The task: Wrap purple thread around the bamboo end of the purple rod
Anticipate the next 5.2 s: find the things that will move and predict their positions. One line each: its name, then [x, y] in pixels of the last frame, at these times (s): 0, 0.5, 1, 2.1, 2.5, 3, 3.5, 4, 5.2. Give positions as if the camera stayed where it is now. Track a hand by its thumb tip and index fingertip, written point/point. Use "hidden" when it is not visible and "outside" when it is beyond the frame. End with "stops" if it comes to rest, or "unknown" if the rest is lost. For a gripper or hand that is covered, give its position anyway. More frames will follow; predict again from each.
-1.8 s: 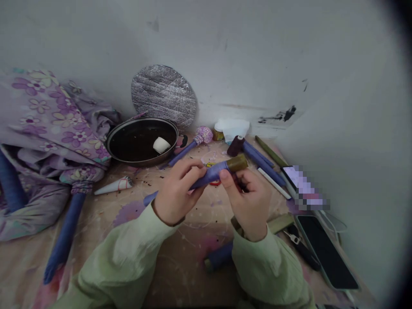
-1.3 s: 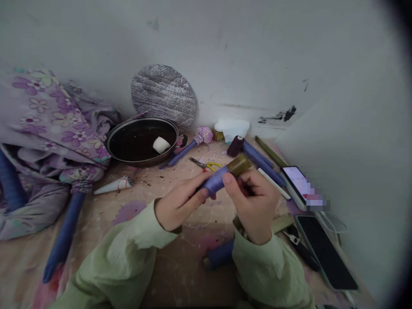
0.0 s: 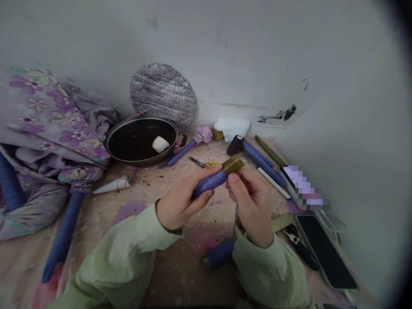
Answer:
purple thread-wrapped bamboo rod: [203, 185] [204, 184] [203, 181] [213, 181] [209, 181] [206, 176] [210, 176] [208, 177] [203, 178]
left hand: [210, 193]/[223, 167] [210, 193]/[217, 166] [212, 190]/[215, 174] [210, 196]/[224, 165] [208, 197]/[223, 168] [201, 188]/[224, 165] [207, 190]/[219, 161] [206, 185]/[213, 159] [210, 188]/[211, 172]
right hand: [230, 175]/[231, 193] [224, 177]/[230, 193] [221, 178]/[223, 192] [229, 177]/[237, 194] [231, 181]/[231, 191] [229, 174]/[229, 187] [237, 173]/[231, 184] [238, 175]/[229, 185] [233, 179]/[225, 187]

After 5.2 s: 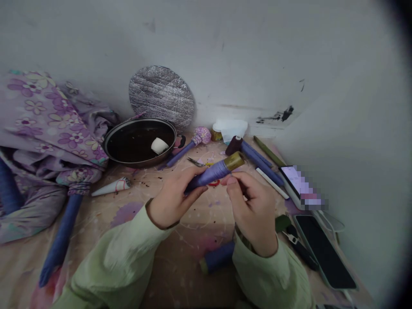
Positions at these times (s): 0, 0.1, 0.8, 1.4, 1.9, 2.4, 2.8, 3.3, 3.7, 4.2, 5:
left hand: [208, 189]/[208, 173] [208, 190]/[206, 176] [207, 190]/[208, 173] [209, 186]/[203, 185] [207, 185]/[206, 186] [211, 188]/[204, 184] [206, 187]/[210, 177] [210, 193]/[203, 187] [203, 195]/[210, 191] [206, 190]/[210, 174] [199, 190]/[212, 165]
right hand: [230, 179]/[223, 188] [230, 180]/[223, 190] [225, 178]/[219, 185] [220, 183]/[216, 188] [219, 183]/[216, 191] [221, 184]/[215, 191] [220, 185]/[216, 192] [222, 184]/[217, 192] [216, 185]/[222, 200] [217, 181]/[220, 192] [214, 178]/[223, 193]

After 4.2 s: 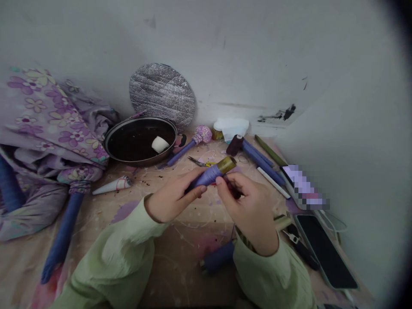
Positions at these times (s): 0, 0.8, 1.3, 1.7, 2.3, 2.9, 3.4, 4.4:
purple thread-wrapped bamboo rod: [202, 180] [201, 180] [198, 179] [198, 179] [198, 211] [197, 216] [196, 202] [205, 192]
spool of purple thread: [218, 257] [218, 257] [218, 257] [218, 257] [218, 257] [218, 257] [218, 257] [219, 269]
left hand: [207, 189]/[211, 173] [200, 189]/[213, 164] [206, 190]/[206, 176] [206, 188]/[208, 173] [208, 198]/[221, 173] [209, 208]/[224, 188] [209, 205]/[220, 191] [212, 203]/[221, 177]
right hand: [219, 180]/[221, 191] [216, 177]/[224, 192] [217, 179]/[221, 188] [216, 175]/[223, 190] [222, 168]/[230, 184] [224, 173]/[231, 189] [230, 181]/[233, 191] [227, 183]/[243, 198]

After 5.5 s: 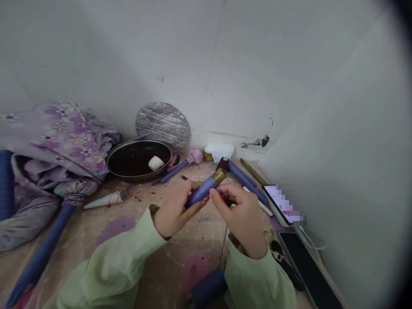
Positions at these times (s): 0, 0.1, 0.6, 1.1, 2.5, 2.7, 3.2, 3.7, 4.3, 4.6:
purple thread-wrapped bamboo rod: [198, 195] [199, 191] [197, 191] [189, 194] [193, 202] [192, 196] [182, 201] [188, 195] [189, 199] [186, 202]
spool of purple thread: [209, 288] [209, 287] [205, 275] [200, 269] [198, 260] stops
left hand: [205, 201]/[201, 196] [206, 199]/[204, 190] [204, 197]/[204, 190] [201, 190]/[197, 188] [201, 209]/[203, 193] [202, 201]/[203, 182] [196, 189]/[202, 182] [202, 194]/[202, 191] [197, 195]/[202, 198] [197, 201]/[201, 197]
right hand: [214, 192]/[217, 202] [214, 189]/[216, 200] [214, 182]/[215, 197] [207, 185]/[206, 193] [212, 185]/[221, 199] [211, 184]/[216, 196] [214, 184]/[209, 190] [211, 185]/[206, 190] [211, 189]/[209, 196] [213, 191]/[212, 201]

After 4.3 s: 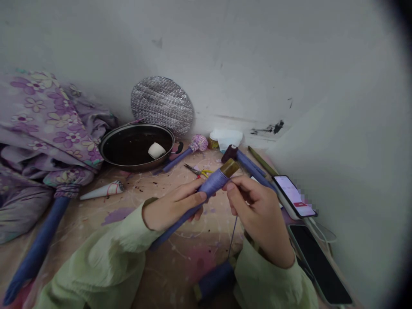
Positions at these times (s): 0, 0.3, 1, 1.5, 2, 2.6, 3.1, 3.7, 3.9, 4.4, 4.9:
purple thread-wrapped bamboo rod: [198, 197] [195, 203] [198, 183] [203, 185] [199, 188] [205, 189] [199, 181] [204, 179] [202, 185] [201, 191] [205, 189]
spool of purple thread: [214, 281] [214, 281] [219, 288] [218, 289] [217, 289] [219, 289] [215, 281] [221, 289] stops
left hand: [209, 194]/[213, 196] [210, 203]/[214, 196] [211, 188]/[210, 179] [211, 189]/[214, 190] [213, 195]/[205, 191] [208, 192]/[211, 197] [210, 189]/[200, 184] [207, 185]/[210, 181] [206, 186]/[208, 191] [214, 194]/[207, 192] [207, 192]/[213, 192]

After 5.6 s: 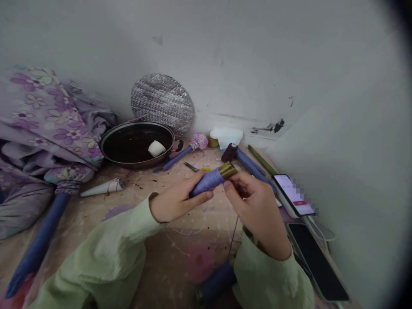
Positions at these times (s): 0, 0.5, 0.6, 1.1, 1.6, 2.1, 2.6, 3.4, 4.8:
purple thread-wrapped bamboo rod: [201, 186] [202, 188] [201, 186] [196, 175] [195, 173] [182, 184] [169, 194] [169, 190] [174, 179]
spool of purple thread: [216, 282] [216, 282] [216, 280] [215, 272] [218, 283] [217, 284] [214, 282] [215, 280] [212, 282]
left hand: [212, 194]/[213, 187] [214, 195]/[210, 191] [213, 192]/[210, 188] [207, 180]/[203, 176] [205, 179]/[203, 170] [201, 187]/[205, 177] [190, 206]/[195, 202] [201, 208]/[201, 190] [195, 176]/[190, 182]
right hand: [226, 183]/[223, 189] [229, 182]/[224, 186] [229, 181]/[224, 186] [229, 180]/[225, 183] [226, 181]/[221, 182] [221, 187]/[216, 192] [219, 191]/[212, 195] [223, 191]/[218, 194] [218, 184]/[210, 185]

